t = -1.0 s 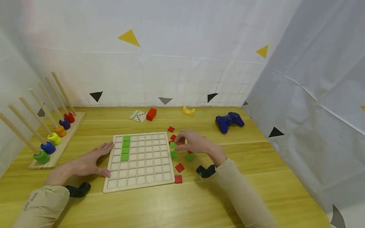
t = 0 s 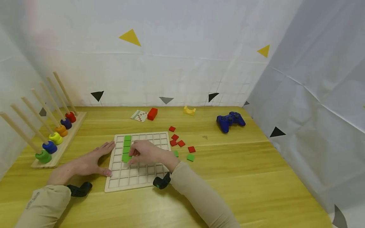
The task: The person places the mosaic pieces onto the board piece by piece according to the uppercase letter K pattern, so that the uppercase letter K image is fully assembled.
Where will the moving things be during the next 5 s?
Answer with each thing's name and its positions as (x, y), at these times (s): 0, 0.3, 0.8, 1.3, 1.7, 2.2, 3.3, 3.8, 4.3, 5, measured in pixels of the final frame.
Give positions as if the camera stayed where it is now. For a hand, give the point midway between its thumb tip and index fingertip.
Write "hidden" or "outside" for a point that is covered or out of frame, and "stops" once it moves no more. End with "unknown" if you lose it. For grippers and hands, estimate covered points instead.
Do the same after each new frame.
right hand: (133, 161) (130, 165) (131, 165) (131, 165) (131, 165) (132, 160) (177, 152) stops

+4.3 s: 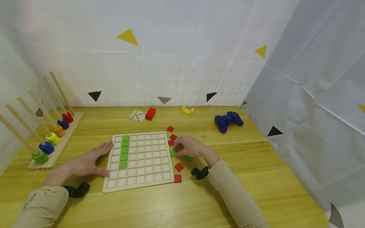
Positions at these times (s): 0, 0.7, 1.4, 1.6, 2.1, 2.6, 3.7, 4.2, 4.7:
green square tile: (173, 153) (173, 153) (173, 150) (171, 149) (154, 148) (130, 155) (122, 173) stops
right hand: (178, 154) (178, 153) (177, 151) (175, 150) (159, 149) (136, 157) (128, 174) stops

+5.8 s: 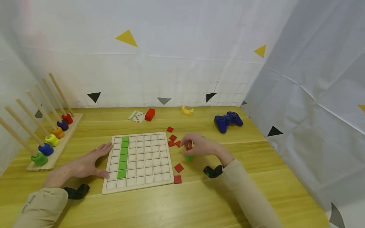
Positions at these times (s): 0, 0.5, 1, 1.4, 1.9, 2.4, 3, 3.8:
green square tile: (189, 158) (188, 157) (188, 157) (188, 157) (188, 157) (185, 156) (154, 159) (122, 176)
right hand: (185, 151) (193, 157) (193, 158) (193, 158) (193, 158) (191, 158) (161, 161) (129, 177)

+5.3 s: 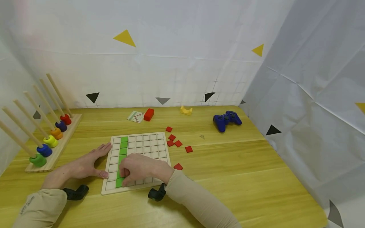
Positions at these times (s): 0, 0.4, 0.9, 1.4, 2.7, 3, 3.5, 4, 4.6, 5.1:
red square tile: (178, 167) (178, 167) (178, 167) (178, 167) (183, 155) (183, 155) (183, 156) (183, 154) (171, 143) (154, 137)
right hand: (126, 183) (127, 184) (127, 184) (144, 168) (186, 157) (188, 156) (188, 157) (188, 155) (177, 145) (159, 138)

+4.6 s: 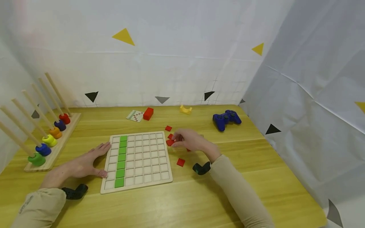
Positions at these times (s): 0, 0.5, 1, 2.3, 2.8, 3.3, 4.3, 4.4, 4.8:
red square tile: (170, 142) (153, 136) stops
right hand: (176, 144) (158, 137) (157, 137) (157, 136) (175, 137) (193, 146) stops

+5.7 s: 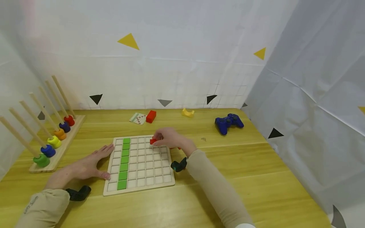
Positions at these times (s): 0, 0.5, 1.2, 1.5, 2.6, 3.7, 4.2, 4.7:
right hand: (158, 143) (153, 146) (153, 146) (152, 146) (160, 137) (175, 133) stops

